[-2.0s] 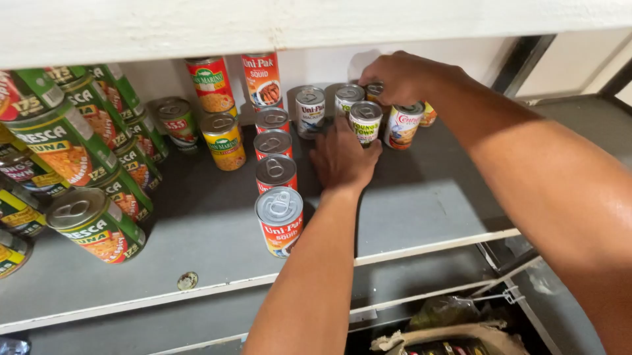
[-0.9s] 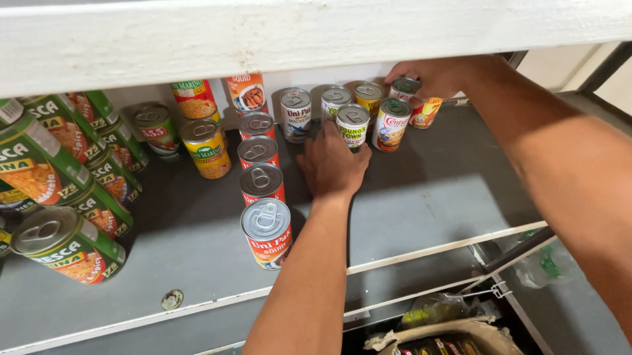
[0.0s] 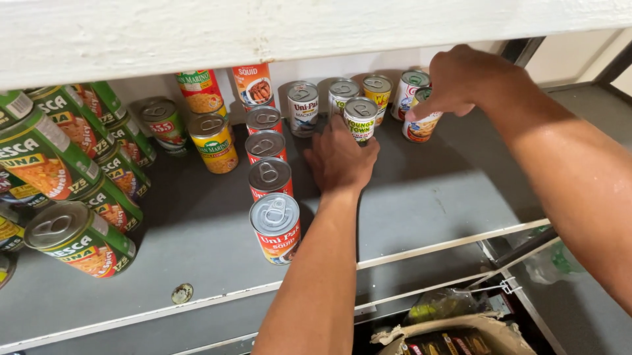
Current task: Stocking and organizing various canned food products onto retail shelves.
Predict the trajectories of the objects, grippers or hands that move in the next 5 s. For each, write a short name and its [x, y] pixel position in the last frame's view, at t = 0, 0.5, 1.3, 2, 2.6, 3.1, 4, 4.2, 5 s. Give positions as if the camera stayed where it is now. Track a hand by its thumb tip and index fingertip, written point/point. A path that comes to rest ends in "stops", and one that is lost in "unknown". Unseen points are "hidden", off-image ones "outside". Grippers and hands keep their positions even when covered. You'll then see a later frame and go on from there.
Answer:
small yellow can: [377, 96] [379, 100] [383, 125] [383, 125] [383, 125] [383, 125] hidden hidden hidden
right hand: [417, 124]/[455, 106] [385, 108]/[376, 81] [403, 136]/[418, 101] unknown

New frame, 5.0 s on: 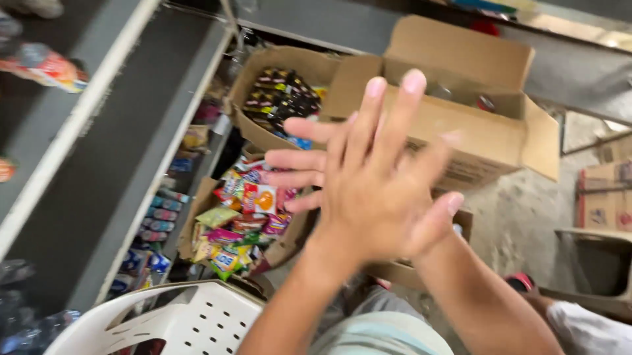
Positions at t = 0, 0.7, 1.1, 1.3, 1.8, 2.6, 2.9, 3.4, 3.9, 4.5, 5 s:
orange Uni-Pak squid can: hidden hidden hidden hidden [461, 217] [461, 217] [461, 217] [447, 211] [497, 213] [509, 347] outside
yellow 555 sardines can: hidden hidden hidden hidden [484, 215] [484, 215] [484, 215] [467, 207] [538, 204] outside outside
left hand: [427, 170]/[390, 91] outside [515, 167]/[518, 163] [507, 176]/[509, 173] [472, 205]/[469, 212] [456, 234]/[449, 220] [453, 232]/[446, 214] [446, 217]/[433, 206] [464, 213]/[479, 207] [426, 315]/[465, 283] outside
right hand: [378, 123]/[309, 120] outside/[573, 132] [568, 166]/[550, 164] [574, 172]/[554, 200] [563, 200]/[549, 227] [479, 232]/[474, 216] [461, 228]/[456, 214] [452, 215]/[456, 202] [509, 203]/[487, 208] [560, 235]/[476, 252] [399, 320]/[326, 284]

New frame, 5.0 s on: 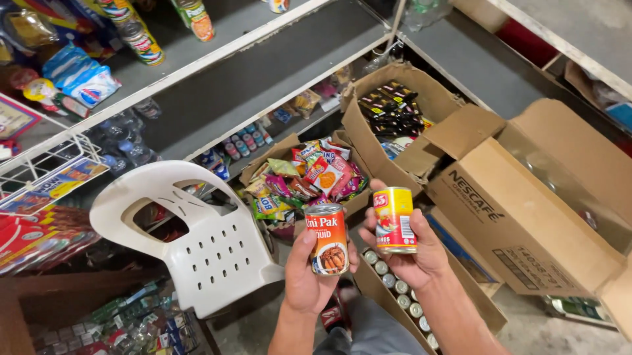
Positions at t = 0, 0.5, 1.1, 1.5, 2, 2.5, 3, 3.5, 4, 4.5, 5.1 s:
orange Uni-Pak squid can: [327, 240] [267, 96] [188, 40] [161, 12] outside outside outside [228, 6] outside outside outside
yellow 555 sardines can: [395, 221] [311, 76] [226, 19] outside outside outside outside outside outside outside outside
left hand: [309, 232]/[342, 215] [263, 109]/[288, 101] [216, 62]/[218, 59] [190, 34]/[196, 30] outside outside outside [242, 10]/[223, 4] outside outside outside
right hand: [419, 214]/[376, 187] [341, 78]/[305, 82] [240, 56]/[240, 36] [208, 20]/[214, 4] outside outside outside outside outside outside outside

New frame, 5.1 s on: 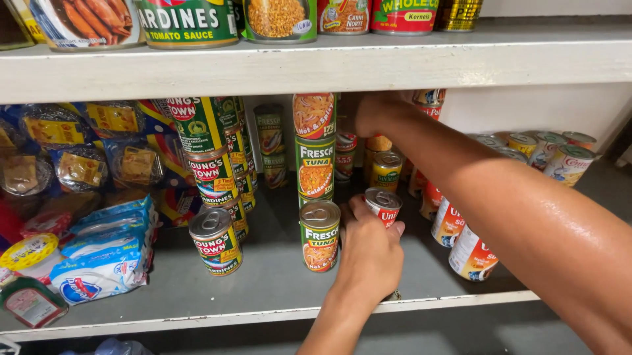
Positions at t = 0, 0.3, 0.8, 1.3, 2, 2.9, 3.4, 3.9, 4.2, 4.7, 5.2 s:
orange Uni-Pak squid can: [382, 211] [384, 213] [400, 213] [517, 224] outside [512, 128] [501, 130] [497, 129] [506, 135] stops
yellow 555 sardines can: [346, 116] [348, 128] [356, 125] stops
orange Uni-Pak squid can with pale lid: [474, 253] [474, 253] [474, 253] [474, 253] [474, 253] [474, 253] [474, 253] [474, 253] [474, 253] [475, 236] [486, 113]
left hand: [398, 225]/[366, 201] [399, 226]/[364, 199] [407, 226]/[368, 199] [457, 240]/[410, 189] [459, 182]/[446, 174] [433, 153]/[436, 125] [440, 152]/[434, 124] [439, 152]/[429, 141] [438, 141]/[433, 134] [505, 258]/[472, 244] [518, 126]/[485, 144]
right hand: [336, 125]/[348, 95] [341, 120]/[352, 95] [401, 144]/[385, 141] [449, 236]/[409, 194] [571, 146]/[565, 132] [458, 135]/[479, 90] [453, 155]/[449, 140] [451, 153]/[444, 138] [467, 143]/[466, 130] [538, 249]/[499, 225] [521, 128]/[510, 124]

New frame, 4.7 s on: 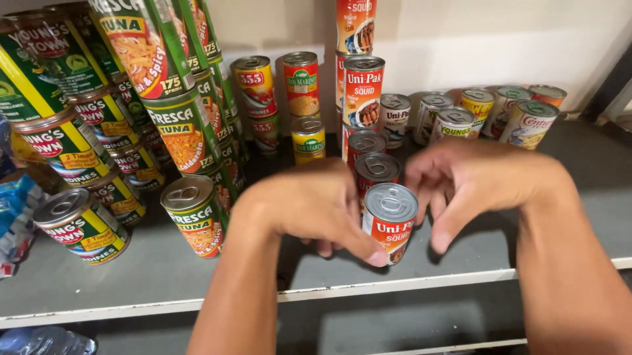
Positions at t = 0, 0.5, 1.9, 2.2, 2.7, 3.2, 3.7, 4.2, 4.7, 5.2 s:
orange Uni-Pak squid can with pale lid: [389, 224] [389, 70] [370, 26] [366, 30] [357, 51] stops
orange Uni-Pak squid can: [376, 177] [376, 177] [376, 177] [376, 177] [376, 177] [376, 177] [376, 177] [376, 177] [368, 191] [391, 122]
left hand: [380, 259]/[358, 239] [385, 83]/[363, 112] [370, 72]/[355, 49] [365, 72]/[356, 55] [361, 74]/[344, 49] [341, 130]/[342, 127] [339, 79]/[345, 107] [341, 79]/[346, 89] [330, 113]/[316, 119] [355, 127]/[369, 114]
right hand: [438, 245]/[406, 213] [413, 88]/[405, 83] [380, 65]/[372, 49] [379, 67]/[372, 50] [412, 52]/[406, 48] [400, 169]/[409, 168] [396, 108]/[376, 105] [379, 131]/[370, 122] [378, 222]/[388, 203] [396, 141]/[398, 121]

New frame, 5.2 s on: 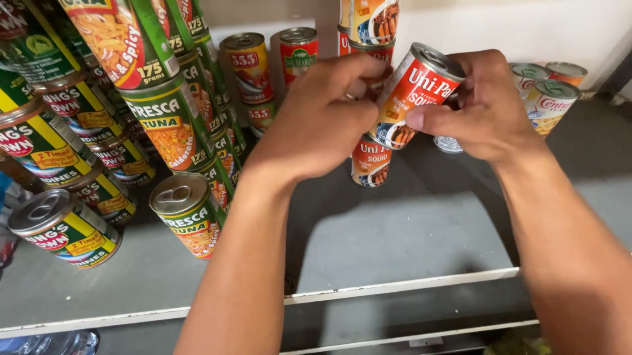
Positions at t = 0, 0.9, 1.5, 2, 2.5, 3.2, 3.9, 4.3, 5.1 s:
orange Uni-Pak squid can: [415, 97] [409, 91] [380, 87] [378, 89] [377, 85] [355, 104] [355, 104] [355, 104] hidden
left hand: [366, 101]/[382, 86] [376, 136]/[361, 109] [381, 137]/[356, 108] [370, 141]/[352, 104] [365, 133]/[354, 100] [273, 131]/[273, 190] unknown
right hand: [412, 118]/[414, 94] [390, 137]/[388, 105] [377, 117]/[393, 77] [389, 133]/[392, 80] [386, 129]/[392, 80] [571, 113]/[522, 126] unknown

